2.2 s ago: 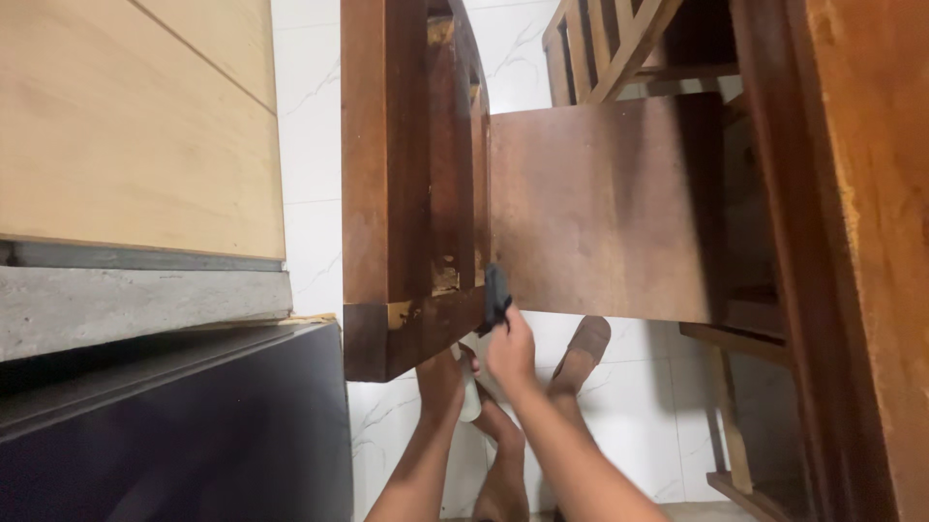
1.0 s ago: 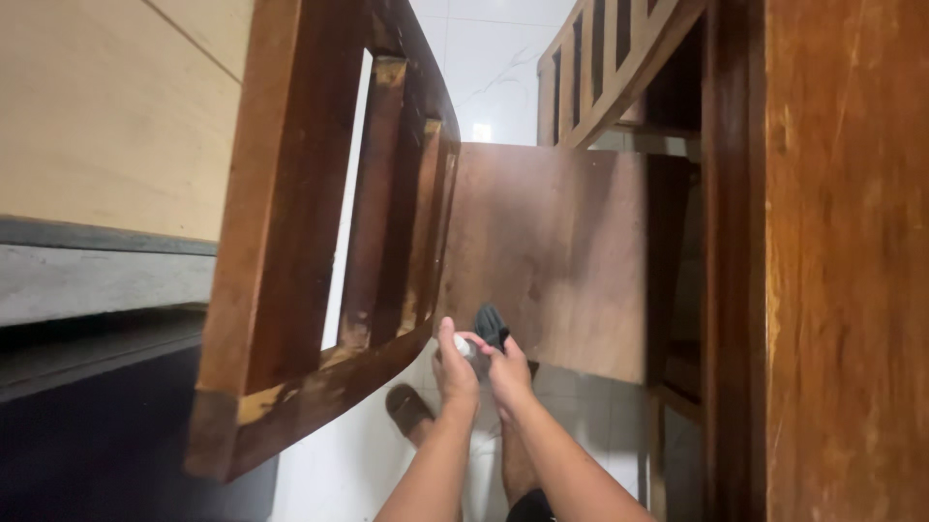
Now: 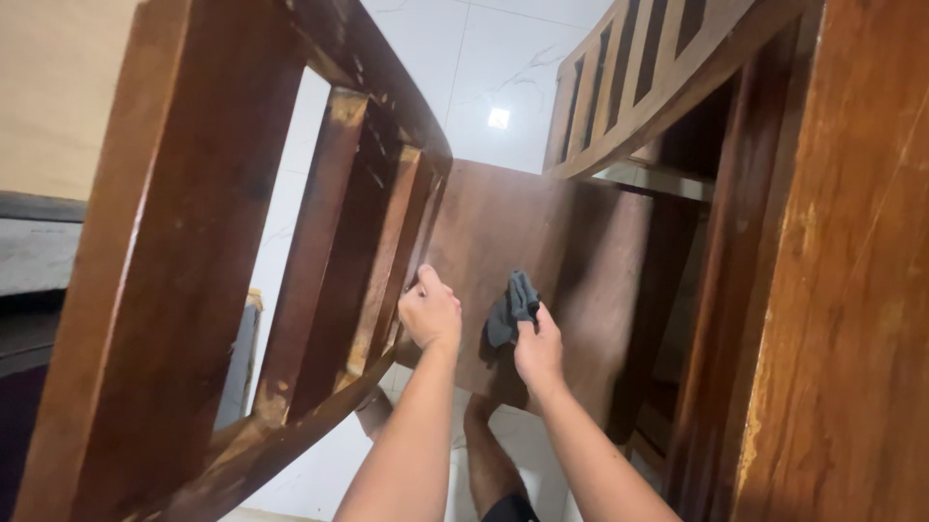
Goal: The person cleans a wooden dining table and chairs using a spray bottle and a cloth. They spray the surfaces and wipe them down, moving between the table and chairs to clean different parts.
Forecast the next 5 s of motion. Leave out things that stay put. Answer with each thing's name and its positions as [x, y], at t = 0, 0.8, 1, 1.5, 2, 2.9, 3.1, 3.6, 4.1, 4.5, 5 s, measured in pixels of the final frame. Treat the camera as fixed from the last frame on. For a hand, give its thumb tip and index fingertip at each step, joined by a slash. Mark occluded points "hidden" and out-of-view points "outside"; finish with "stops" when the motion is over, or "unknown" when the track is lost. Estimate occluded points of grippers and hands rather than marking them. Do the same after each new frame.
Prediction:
small clear spray bottle: [422, 294] [431, 328] [412, 357] [404, 383] [396, 391] outside outside outside outside outside outside
dark grey cloth: [512, 307] [441, 175] [430, 186] [397, 299] [439, 163] outside outside outside outside outside outside
left hand: [424, 261]/[453, 296] [410, 276]/[436, 309] [398, 307]/[421, 337] [395, 345]/[418, 376] [384, 340]/[405, 369] [514, 454]/[508, 503] outside outside outside outside outside
right hand: [521, 313]/[520, 295] [438, 200]/[434, 167] [413, 217]/[396, 194] [406, 318]/[386, 295] [447, 189]/[435, 161] outside outside outside outside outside outside

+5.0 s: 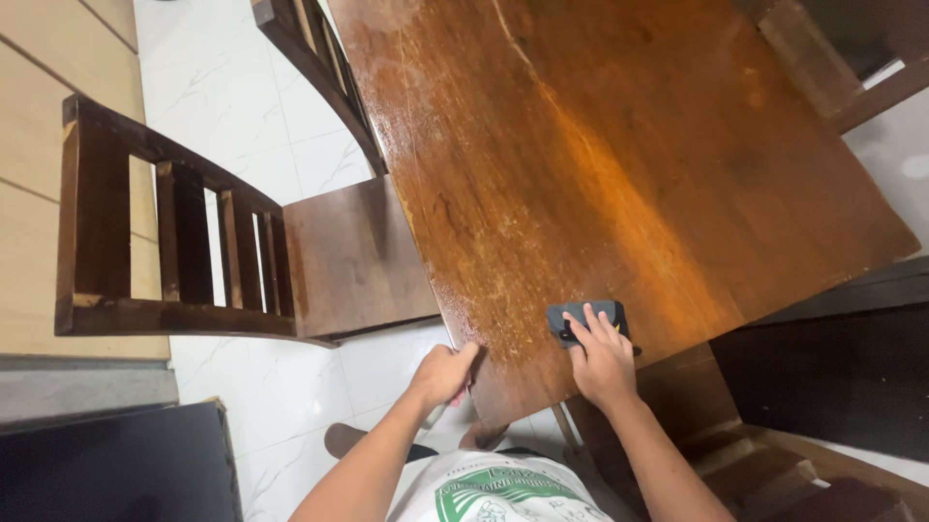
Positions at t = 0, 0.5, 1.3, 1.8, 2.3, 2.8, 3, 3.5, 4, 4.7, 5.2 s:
small clear spray bottle: [447, 400] [423, 433] [343, 405] [383, 398] [405, 401] [506, 340] [504, 322] [503, 380] [486, 433] [442, 415] [540, 401]
dark grey cloth: [585, 322] [504, 387] [432, 331] [454, 328] [457, 336] [642, 335] [684, 333] [660, 309] [531, 374] [465, 265] [623, 396]
left hand: [474, 346]/[464, 386] [458, 372]/[443, 414] [358, 348]/[363, 392] [403, 341]/[405, 382] [396, 340]/[415, 374] [521, 273]/[524, 311] [513, 259]/[517, 294] [518, 316]/[521, 349] [493, 371]/[494, 419] [433, 343]/[449, 386] [556, 328]/[554, 377]
right hand: [574, 346]/[568, 315] [516, 420]/[499, 405] [437, 356]/[427, 346] [457, 345]/[445, 334] [463, 360]/[449, 355] [663, 346]/[653, 333] [704, 343]/[696, 330] [680, 322]/[669, 307] [533, 402]/[510, 393] [476, 274]/[460, 272] [640, 414]/[625, 402]

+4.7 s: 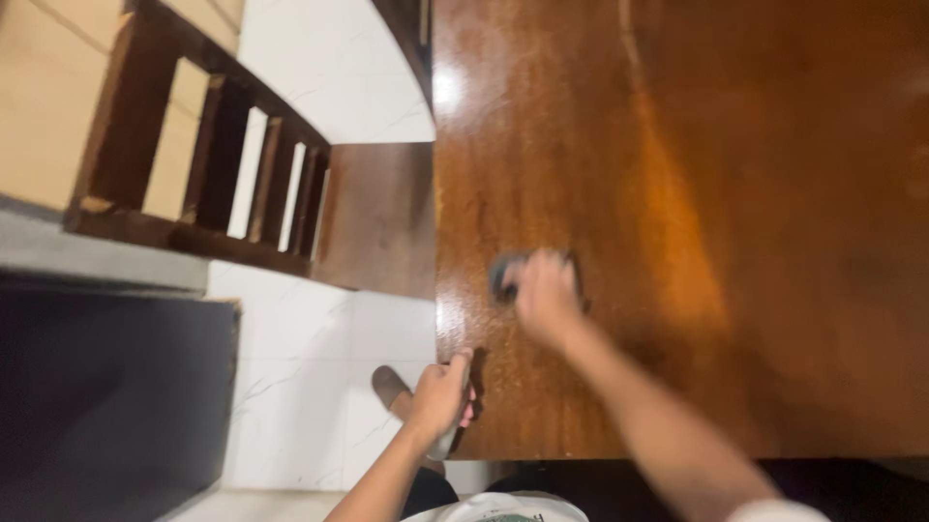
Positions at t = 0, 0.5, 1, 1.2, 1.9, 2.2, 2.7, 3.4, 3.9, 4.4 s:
small clear spray bottle: [453, 422] [558, 443] [599, 391] [606, 420] [568, 475] [537, 470] [547, 442] [713, 490] [678, 426] [632, 349]
dark grey cloth: [520, 276] [648, 467] [763, 468] [766, 469] [646, 465] [620, 321] [615, 401] [830, 515] [811, 521] [703, 450]
left hand: [466, 346]/[468, 394] [599, 373]/[580, 423] [648, 336]/[629, 373] [662, 369]/[645, 403] [618, 421]/[597, 461] [564, 401]/[558, 442] [564, 370]/[565, 417] [791, 457]/[741, 486] [732, 384]/[717, 410] [670, 289]/[658, 329]
right hand: [529, 288]/[512, 281] [661, 493]/[648, 474] [772, 489]/[771, 468] [777, 488]/[776, 467] [638, 496]/[621, 476] [618, 338]/[602, 329] [609, 424]/[595, 416] outside/[842, 511] outside/[820, 521] [689, 470]/[681, 449]

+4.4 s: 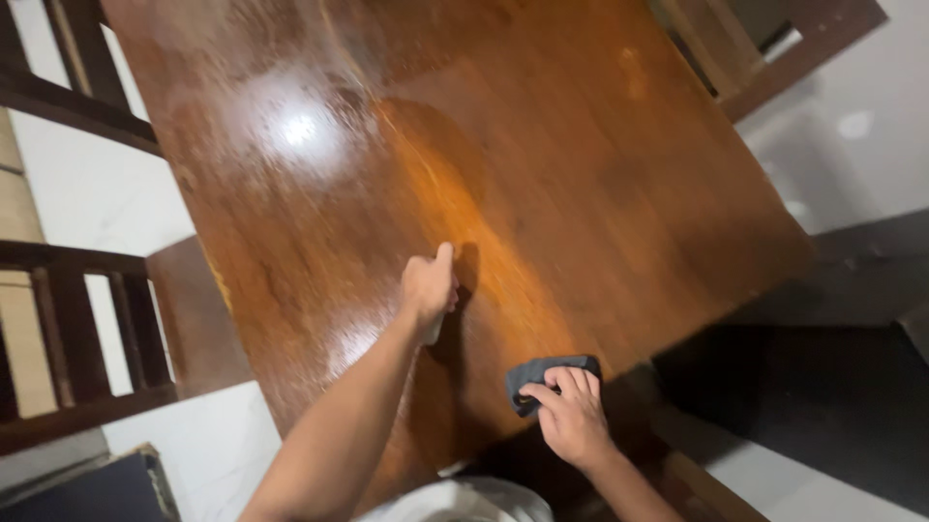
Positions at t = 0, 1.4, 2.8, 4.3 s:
small clear spray bottle: [437, 316] [363, 308] [523, 140] [381, 149]
dark grey cloth: [549, 380] [430, 141] [549, 221] [407, 109]
left hand: [450, 241]/[456, 285] [342, 246]/[372, 283] [563, 61]/[551, 114] [382, 86]/[396, 132]
right hand: [543, 405]/[526, 389] [438, 158]/[420, 139] [542, 246]/[531, 207] [405, 136]/[403, 115]

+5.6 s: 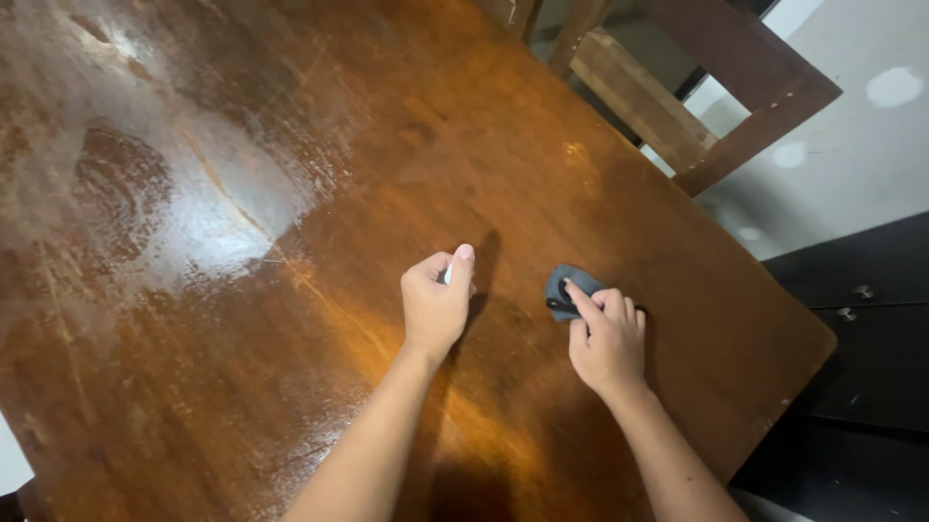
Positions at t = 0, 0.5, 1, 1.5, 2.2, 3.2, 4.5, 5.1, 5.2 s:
small clear spray bottle: [450, 287] [491, 283] [518, 280] [546, 314] [385, 278] [639, 293] [592, 232] [471, 184] [446, 181]
dark grey cloth: [576, 291] [650, 295] [647, 287] [644, 279] [433, 162] [742, 274] [723, 228] [511, 113] [484, 156]
left hand: [468, 248]/[469, 282] [498, 196]/[502, 249] [546, 195]/[540, 243] [597, 239]/[577, 289] [386, 199]/[407, 254] [690, 213]/[666, 270] [622, 145]/[614, 194] [452, 90]/[476, 147] [424, 93]/[452, 151]
right hand: [580, 320]/[567, 287] [650, 321]/[642, 288] [649, 314]/[637, 280] [637, 312]/[641, 274] [425, 187]/[422, 159] [729, 297]/[740, 269] [714, 251]/[723, 225] [506, 142]/[498, 110] [478, 185]/[467, 161]

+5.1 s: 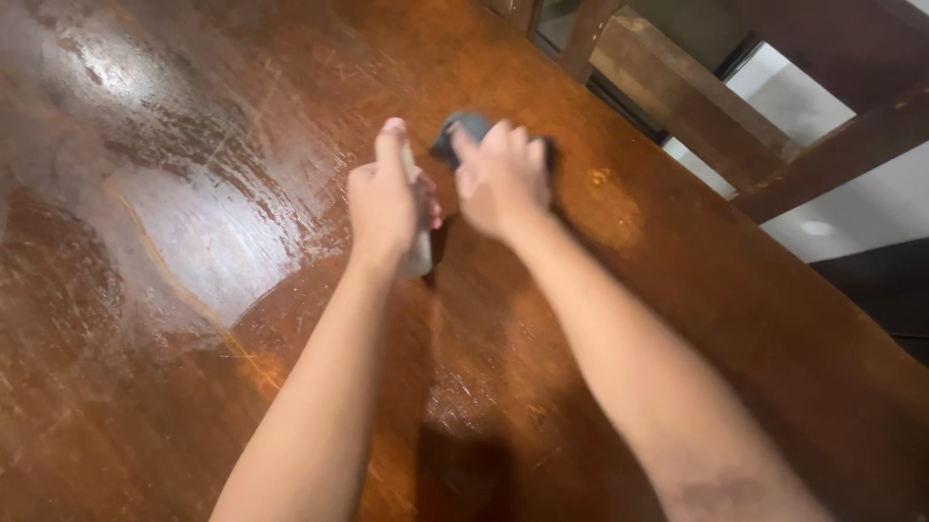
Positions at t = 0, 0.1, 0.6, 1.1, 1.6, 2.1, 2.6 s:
small clear spray bottle: [418, 225] [390, 221] [444, 332] [525, 364] [755, 365] [696, 329] [619, 341]
dark grey cloth: [472, 139] [442, 186] [633, 171] [553, 358] [901, 445] outside [676, 235]
left hand: [394, 121]/[425, 183] [361, 123]/[397, 187] [443, 264]/[451, 322] [545, 272]/[543, 330] [856, 296]/[798, 343] [767, 253]/[724, 302] [643, 250]/[639, 309]
right hand: [466, 171]/[458, 134] [435, 218]/[424, 191] [611, 194]/[623, 174] [517, 388]/[508, 369] [904, 457]/[899, 433] outside [664, 265]/[657, 235]

